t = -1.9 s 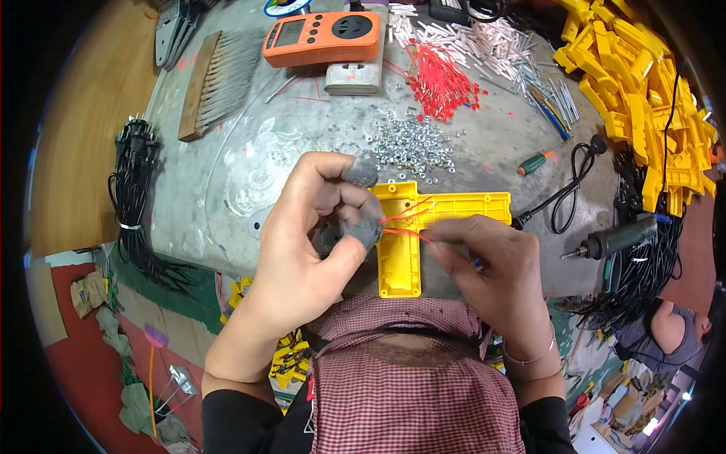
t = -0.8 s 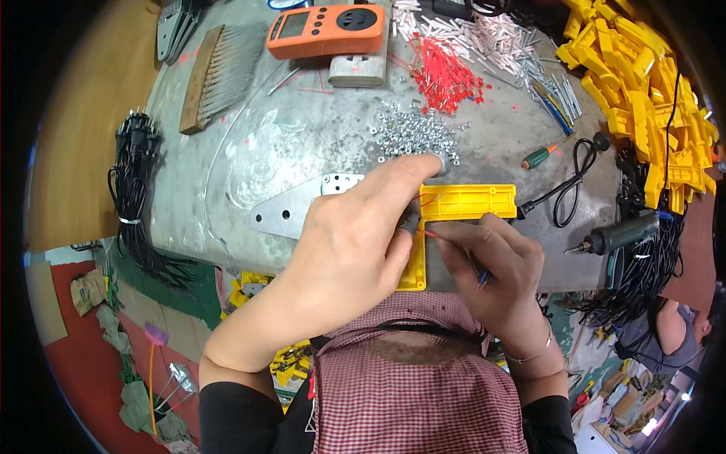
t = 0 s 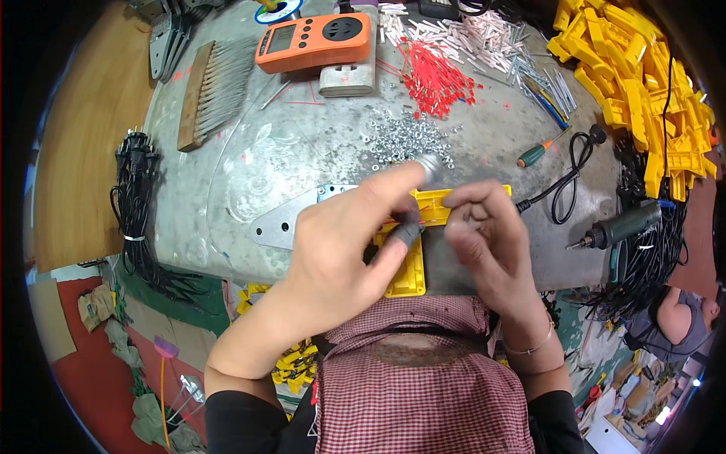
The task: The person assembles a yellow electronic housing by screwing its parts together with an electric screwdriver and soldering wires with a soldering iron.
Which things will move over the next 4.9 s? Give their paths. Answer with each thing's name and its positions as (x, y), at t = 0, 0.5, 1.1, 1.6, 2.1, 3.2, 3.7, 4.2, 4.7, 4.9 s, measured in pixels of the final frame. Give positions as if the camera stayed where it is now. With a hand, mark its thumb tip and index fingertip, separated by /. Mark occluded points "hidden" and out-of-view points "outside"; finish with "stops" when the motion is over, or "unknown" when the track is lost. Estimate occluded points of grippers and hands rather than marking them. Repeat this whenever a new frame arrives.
thin red wires: (404, 218) (371, 208) hidden hidden (403, 243) (400, 240) (405, 246) (411, 249) (402, 241) (400, 238)
black power cord with plug: (564, 183) (561, 179) (555, 178) (554, 178) (561, 169) (567, 172) (566, 165) (562, 169) (560, 176) (557, 172)
left hand: (396, 233)/(416, 172) (394, 224)/(380, 138) (388, 244)/(427, 178) (389, 248)/(420, 191) (390, 238)/(410, 161) (378, 205)/(368, 121) (378, 204)/(389, 132) (386, 212)/(397, 134) (382, 218)/(399, 133) (386, 218)/(400, 129)
right hand: (451, 222)/(451, 229) (434, 230)/(427, 208) (430, 222)/(429, 221) (431, 229)/(432, 240) (428, 243)/(428, 240) (415, 226)/(431, 213) (437, 219)/(432, 203) (434, 201)/(440, 197) (461, 235)/(464, 226) (438, 215)/(434, 209)

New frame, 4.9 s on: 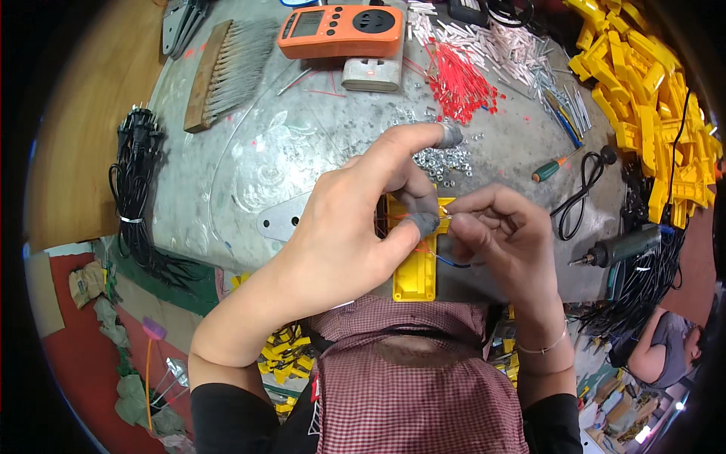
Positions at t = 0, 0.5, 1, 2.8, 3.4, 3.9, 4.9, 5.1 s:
black and orange soldering iron: hidden hidden hidden outside (606, 204) (577, 204) (573, 247) (571, 248)
thin silver solder wire: (219, 159) (219, 159) (219, 159) (247, 143) (304, 123) (301, 129) (332, 141) (331, 142)
thin red wires: (420, 244) hidden hidden (413, 264) stops
black power cord with plug: (579, 195) (567, 187) (568, 189) (568, 238) stops
left hand: (406, 222)/(432, 133) (408, 231)/(454, 148) (400, 230)/(462, 154) (309, 210)/(334, 164) (357, 225)/(415, 176) (371, 221)/(424, 175) (374, 253)/(435, 210) (374, 252)/(439, 212)
right hand: (457, 223)/(453, 216) (452, 218)/(450, 218) (451, 229)/(450, 225) (489, 11)/outside (639, 162)/(626, 149) (621, 149)/(596, 148) (622, 185)/(598, 181) (620, 183)/(596, 180)

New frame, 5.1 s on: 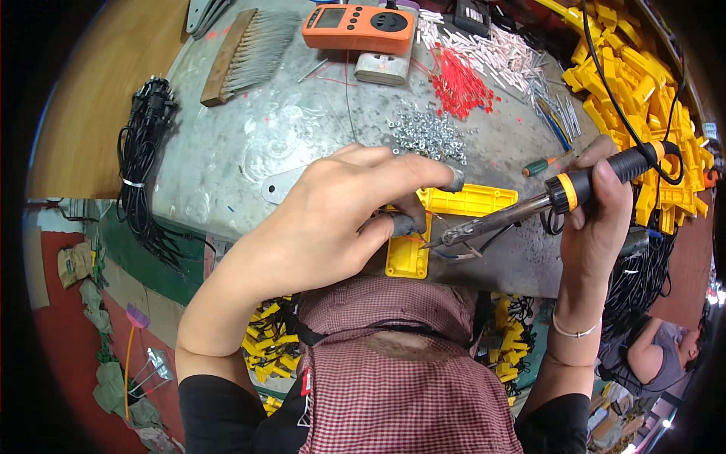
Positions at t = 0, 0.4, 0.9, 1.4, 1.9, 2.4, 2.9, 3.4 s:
black and orange soldering iron: (556, 194) (555, 194) (594, 179) (545, 12) hidden hidden hidden hidden
thin silver solder wire: (348, 110) (302, 117) (266, 125) stops
thin red wires: (419, 236) (419, 236) (426, 210) (427, 202) (428, 194) (432, 199) (427, 206) (423, 214)
black power cord with plug: (551, 220) (551, 220) (551, 220) (551, 220) (562, 174) (560, 181) (566, 174) (560, 179)
small white insulating sleeve: (466, 257) (466, 257) (466, 257) (466, 257) (453, 242) (438, 227) (429, 242) (429, 242)
small white insulating sleeve: (476, 252) (476, 252) (476, 252) (476, 252) (476, 252) (476, 252) (459, 234) (441, 218)
left hand: (376, 216)/(438, 177) (334, 192)/(394, 142) (387, 245)/(418, 217) (414, 239)/(443, 215) (396, 228)/(417, 208) (387, 231)/(419, 203) (407, 215)/(432, 195) (401, 225)/(436, 179)
right hand: (600, 159)/(580, 161) (599, 161)/(577, 164) (635, 155)/(617, 151) (519, 5)/outside (473, 260)/(475, 234) (446, 237)/(457, 232) (477, 232)/(480, 203) (455, 226)/(466, 226)

